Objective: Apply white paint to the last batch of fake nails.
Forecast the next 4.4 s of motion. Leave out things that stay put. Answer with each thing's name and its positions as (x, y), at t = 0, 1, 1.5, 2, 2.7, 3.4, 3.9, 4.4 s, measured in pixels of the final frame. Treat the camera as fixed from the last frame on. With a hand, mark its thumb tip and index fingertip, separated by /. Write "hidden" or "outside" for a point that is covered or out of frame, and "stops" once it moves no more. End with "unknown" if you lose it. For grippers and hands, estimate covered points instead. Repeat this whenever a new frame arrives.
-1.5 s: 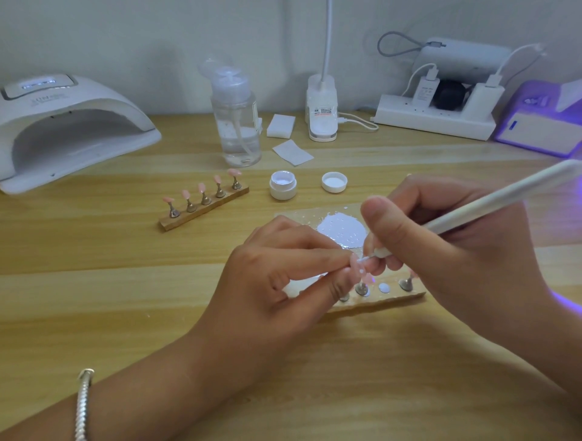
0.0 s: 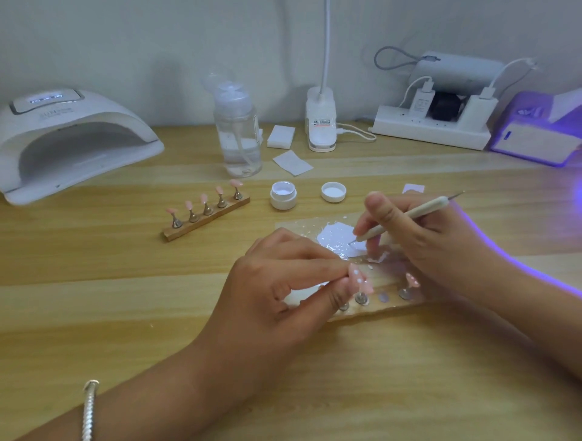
white dotting tool: (406, 217) (469, 218) (470, 220) (467, 221) (479, 174) (442, 201) (461, 206) (439, 238)
pink fake nail on metal stand: (356, 276) (356, 277) (356, 278) (356, 278) (351, 271) (351, 271) (341, 259) (338, 255)
crumpled white wipe: (414, 189) (414, 189) (414, 189) (414, 189) (414, 189) (414, 196) (368, 192) (340, 223)
left hand: (358, 274)/(373, 282) (357, 280)/(374, 287) (364, 281)/(379, 289) (362, 280)/(374, 290) (351, 270)/(361, 284) (351, 271)/(366, 270) (340, 260)/(353, 259) (337, 257)/(352, 244)
right hand: (371, 188)/(357, 231) (376, 197)/(380, 248) (372, 202)/(378, 250) (361, 204)/(376, 253) (436, 134)/(414, 151) (407, 204)/(403, 194) (389, 183)/(380, 178) (364, 232)/(353, 229)

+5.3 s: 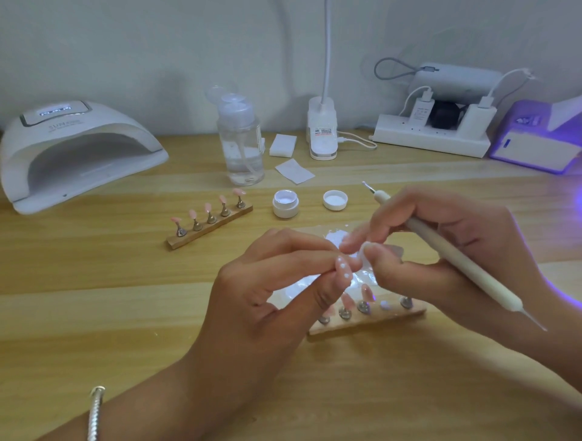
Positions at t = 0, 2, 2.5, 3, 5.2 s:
white dotting tool: (447, 252) hidden hidden (458, 201) hidden
pink fake nail on metal stand: (344, 269) (341, 264) (340, 264) (335, 259) hidden
crumpled white wipe: (382, 252) hidden hidden (414, 197) (386, 211)
left hand: (344, 270)/(359, 258) (343, 265)/(353, 271) (340, 264)/(350, 272) (339, 259)/(351, 258) (360, 320)/(354, 305)

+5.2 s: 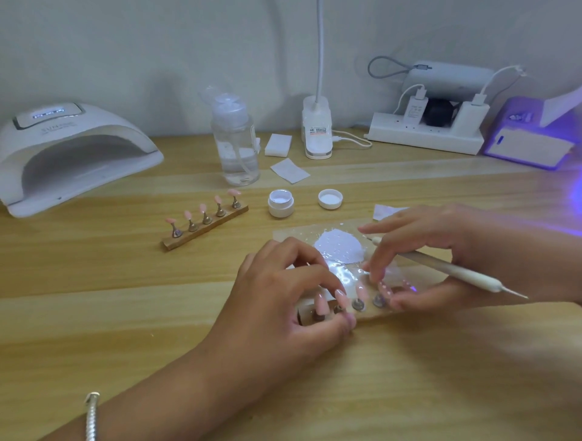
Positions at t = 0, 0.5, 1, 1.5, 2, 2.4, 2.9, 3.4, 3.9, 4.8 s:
white dotting tool: hidden hidden (434, 255) (398, 236) (398, 236) (398, 235) (397, 235) (401, 232) stops
pink fake nail on metal stand: (359, 298) (349, 282) (341, 268) (312, 260) (313, 262) stops
left hand: (355, 318)/(349, 303) (356, 316)/(353, 302) (350, 275)/(353, 289) (317, 266)/(323, 268) (316, 267)/(323, 268) (313, 269)/(321, 273) (316, 273)/(325, 275) (315, 271)/(326, 274) (316, 271)/(324, 275) (318, 267)/(324, 273)

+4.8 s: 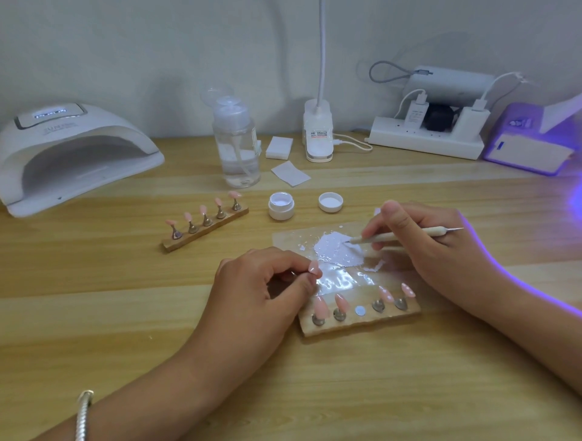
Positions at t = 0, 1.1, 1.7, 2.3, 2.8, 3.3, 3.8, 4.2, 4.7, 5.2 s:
white dotting tool: (402, 235) (400, 238) (409, 225) (462, 220) (449, 246) (447, 249) (447, 248) (449, 243) stops
pink fake nail on metal stand: (314, 268) (314, 269) (316, 263) (340, 276) stops
left hand: (318, 271)/(324, 277) (316, 276)/(324, 280) (323, 269)/(330, 274) (350, 280)/(353, 281) (353, 284)/(358, 283) (350, 283)/(358, 283) (351, 283)/(358, 283) (349, 283)/(355, 283) stops
right hand: (385, 203)/(366, 235) (384, 204)/(364, 240) (400, 193)/(363, 215) (376, 195)/(382, 243) (364, 214)/(379, 270) (361, 215)/(376, 265) (359, 221)/(378, 271) (364, 215)/(375, 267) (357, 221)/(369, 271) (357, 220)/(370, 271)

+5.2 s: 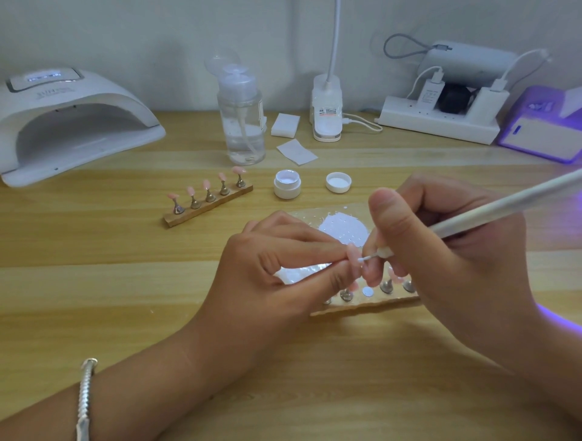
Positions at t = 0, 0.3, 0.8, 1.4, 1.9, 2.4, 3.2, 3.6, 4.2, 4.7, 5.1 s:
white dotting tool: (477, 216) (505, 178) (420, 185) (406, 199) (450, 167) (481, 203) (473, 205) (473, 205) (473, 201) stops
left hand: (361, 261)/(364, 261) (363, 259)/(365, 268) (363, 261)/(365, 269) (363, 261)/(364, 267) (365, 261)/(364, 275) (366, 261)/(365, 266) (364, 264)/(372, 256) (365, 266)/(370, 259) stops
right hand: (374, 192)/(384, 247) (438, 113)/(435, 198) (395, 154)/(368, 210) (378, 172)/(355, 217) (386, 154)/(378, 193) (385, 182)/(385, 235) (373, 192)/(374, 242) (369, 195)/(373, 247) (377, 187)/(378, 239) (372, 192)/(372, 241) (382, 185)/(378, 241)

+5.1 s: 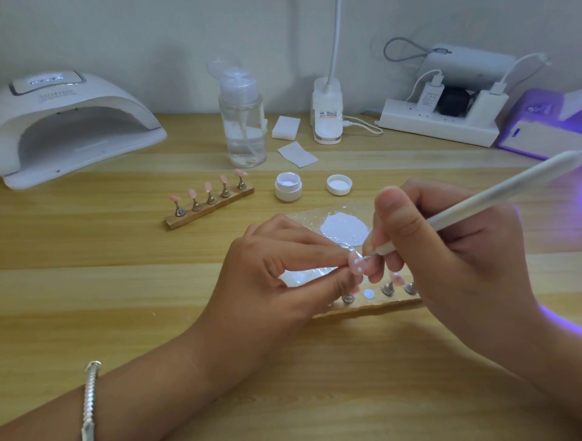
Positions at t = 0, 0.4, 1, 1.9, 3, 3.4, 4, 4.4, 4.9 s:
white dotting tool: (476, 204) (472, 208) (497, 178) (431, 199) (420, 204) (413, 206) (412, 206) (415, 204) (423, 199)
left hand: (370, 266)/(370, 264) (366, 268)/(371, 263) (363, 262)/(363, 271) (363, 268)/(361, 257) (371, 277)/(369, 281) stops
right hand: (383, 189)/(379, 244) (374, 196)/(375, 246) (443, 130)/(419, 196) (415, 167)/(390, 204) (406, 172)/(386, 209) (396, 178)/(382, 212) (396, 177)/(381, 211) (401, 176)/(382, 209) (408, 170)/(381, 197)

